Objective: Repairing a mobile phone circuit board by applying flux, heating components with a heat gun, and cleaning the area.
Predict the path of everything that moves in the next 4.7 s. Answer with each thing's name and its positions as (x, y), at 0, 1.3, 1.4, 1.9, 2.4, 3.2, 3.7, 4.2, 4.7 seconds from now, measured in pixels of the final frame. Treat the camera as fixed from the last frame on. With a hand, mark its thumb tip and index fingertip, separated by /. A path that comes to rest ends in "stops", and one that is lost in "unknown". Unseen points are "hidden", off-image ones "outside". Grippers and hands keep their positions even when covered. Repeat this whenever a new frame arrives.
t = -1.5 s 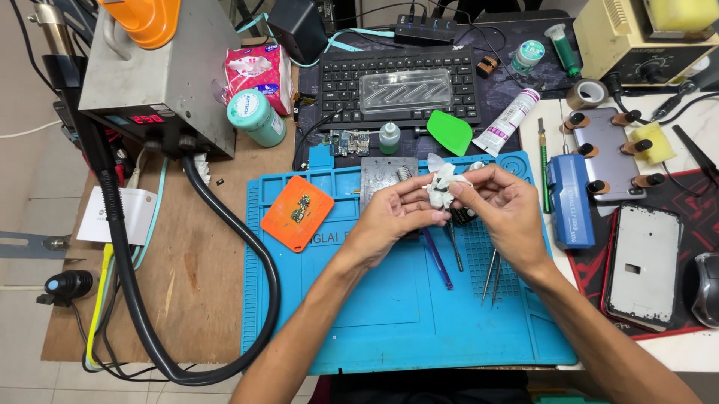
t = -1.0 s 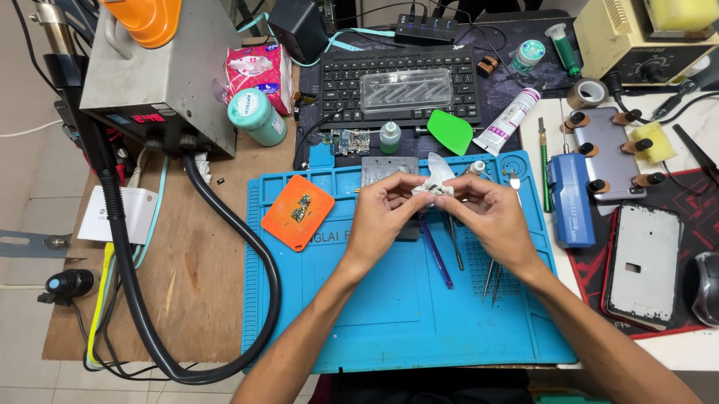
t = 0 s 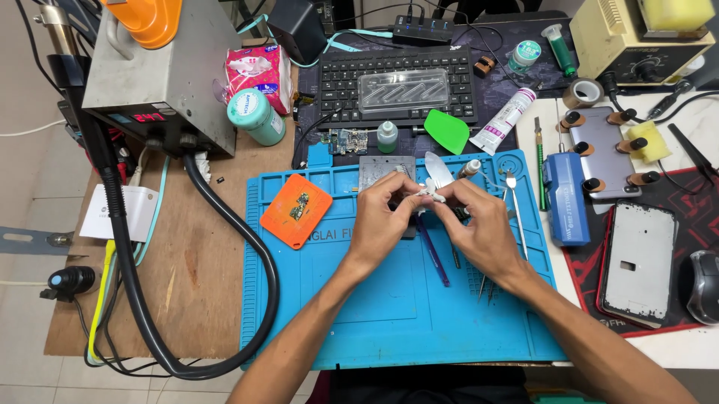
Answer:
right hand: (434, 203)/(430, 200) (430, 197)/(430, 188) (436, 191)/(432, 189) (433, 193)/(430, 191) (436, 193)/(433, 192) (445, 187)/(440, 189) (453, 180)/(440, 168) (444, 186)/(445, 181) (438, 192)/(439, 191)

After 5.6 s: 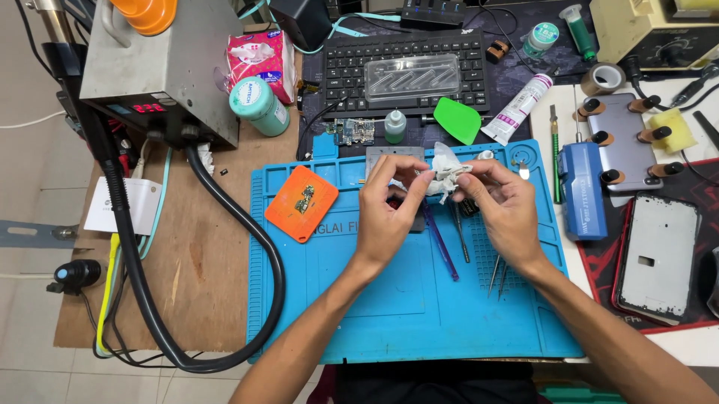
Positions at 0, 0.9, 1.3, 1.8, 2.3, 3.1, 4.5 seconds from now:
crumpled white tissue: (447, 175) (453, 172) (454, 175) (449, 176) (448, 173) (464, 170) (461, 167)
left hand: (429, 172)/(426, 166) (425, 174)/(429, 164) (440, 182)/(439, 174) (437, 179)/(436, 176) (429, 175)/(428, 175) (424, 173)/(424, 173) (423, 173)/(419, 173)
right hand: (461, 175)/(455, 168) (474, 171)/(465, 163) (473, 172)/(464, 163) (462, 178)/(454, 166) (458, 177)/(453, 167) (485, 165)/(476, 159) (485, 161)/(479, 155)

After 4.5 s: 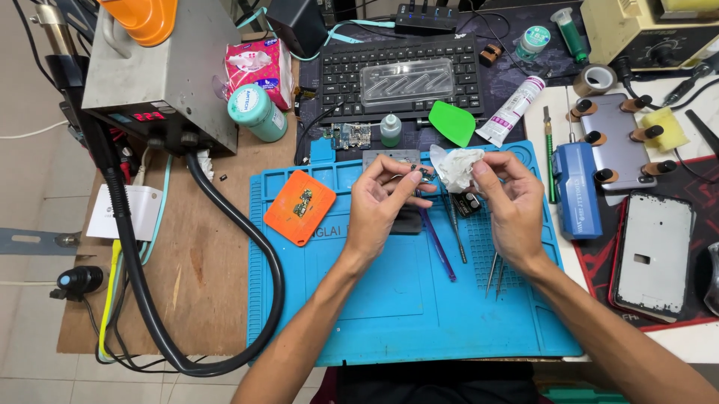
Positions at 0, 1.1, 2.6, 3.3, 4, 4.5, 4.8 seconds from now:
crumpled white tissue: (456, 168) (447, 182) (442, 184) (452, 173) (443, 231) stops
small blue circuit board: (424, 173) (435, 179) (427, 175) (424, 174) (399, 159) (379, 162) (381, 171)
left hand: (418, 175)/(415, 175) (435, 191)/(435, 176) (429, 180)/(430, 168) (416, 172)/(417, 170) (394, 165)/(403, 153) (383, 164)/(386, 154) (379, 167)/(383, 164)
right hand: (479, 162)/(474, 157) (453, 177)/(450, 174) (442, 186)/(440, 178) (460, 173)/(459, 165) (437, 194)/(437, 192) (435, 186)/(433, 183) (431, 183)/(429, 183)

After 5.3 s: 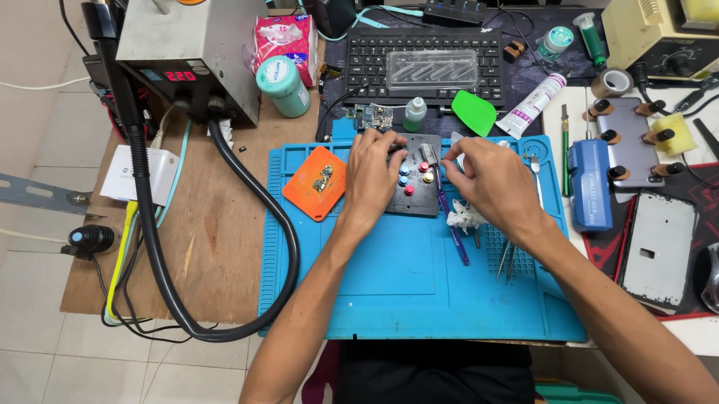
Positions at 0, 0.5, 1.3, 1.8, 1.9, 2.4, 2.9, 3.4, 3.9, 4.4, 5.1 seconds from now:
crumpled white tissue: (464, 217) (464, 217) (466, 217) (456, 147) (447, 159) (448, 165) (454, 167) (454, 168) (451, 168) (456, 165) (453, 173)
tiny metal shield piece: (440, 162) (442, 153) (431, 143) (435, 144) (436, 146) hidden hidden hidden hidden hidden hidden
left hand: (403, 151)/(404, 144) (446, 156)/(452, 143) (428, 145)/(432, 135) (435, 155)/(441, 132) (438, 156)/(442, 131) (444, 162)/(455, 144) (451, 163)/(457, 158) (453, 161)/(457, 155) (449, 156)/(446, 148) (451, 157)/(451, 147) (453, 163)/(457, 154)
right hand: (449, 163)/(451, 160) (451, 159)/(447, 156) (460, 231)/(459, 205) (465, 152)/(457, 137) (461, 151)/(448, 140) (453, 171)/(455, 155) (461, 169)/(462, 161) (462, 168)/(457, 160) (467, 165)/(462, 159) (471, 162)/(466, 152) (465, 164)/(460, 161)

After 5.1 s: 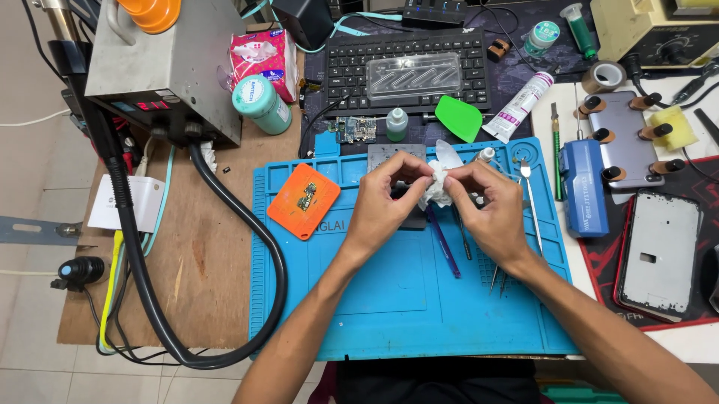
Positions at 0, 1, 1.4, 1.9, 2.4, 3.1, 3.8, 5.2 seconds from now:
tiny metal shield piece: hidden (426, 178) (425, 180) (416, 179) (410, 179) hidden hidden hidden
left hand: (433, 177)/(436, 169) (428, 183)/(433, 171) (424, 184)/(432, 174) (379, 158)/(384, 158) (328, 151)/(327, 159) (286, 173)/(291, 180) (272, 182)/(277, 180) (294, 156)/(294, 157)
right hand: (446, 177)/(441, 173) (433, 188)/(426, 179) (432, 187)/(429, 183) (429, 184)/(420, 179) (423, 181)/(413, 179) (319, 188)/(318, 187) (295, 178)/(292, 182) (386, 173)/(394, 164)

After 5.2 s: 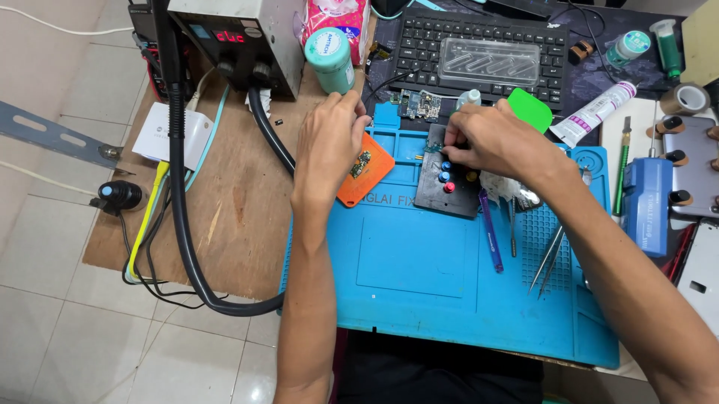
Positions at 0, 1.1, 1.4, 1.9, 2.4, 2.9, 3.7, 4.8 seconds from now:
small blue circuit board: (435, 148) (348, 154) stops
small dark green circuit board: (361, 164) (361, 164) (361, 164) (369, 156) (431, 163) (457, 150) (465, 161) (454, 163)
left hand: (365, 120)/(364, 120) (331, 135)/(335, 125) (341, 133)/(347, 129) (346, 146)/(350, 139) (427, 164)/(426, 148) (459, 141)/(469, 127) (458, 144)/(465, 131) (444, 160)/(451, 153)
right hand: (448, 156)/(457, 149) (356, 147)/(360, 144) (372, 162)/(371, 150) (387, 161)/(392, 155) (447, 181)/(450, 183) (483, 165)/(485, 146) (467, 180)/(477, 142) (456, 179)/(459, 145)

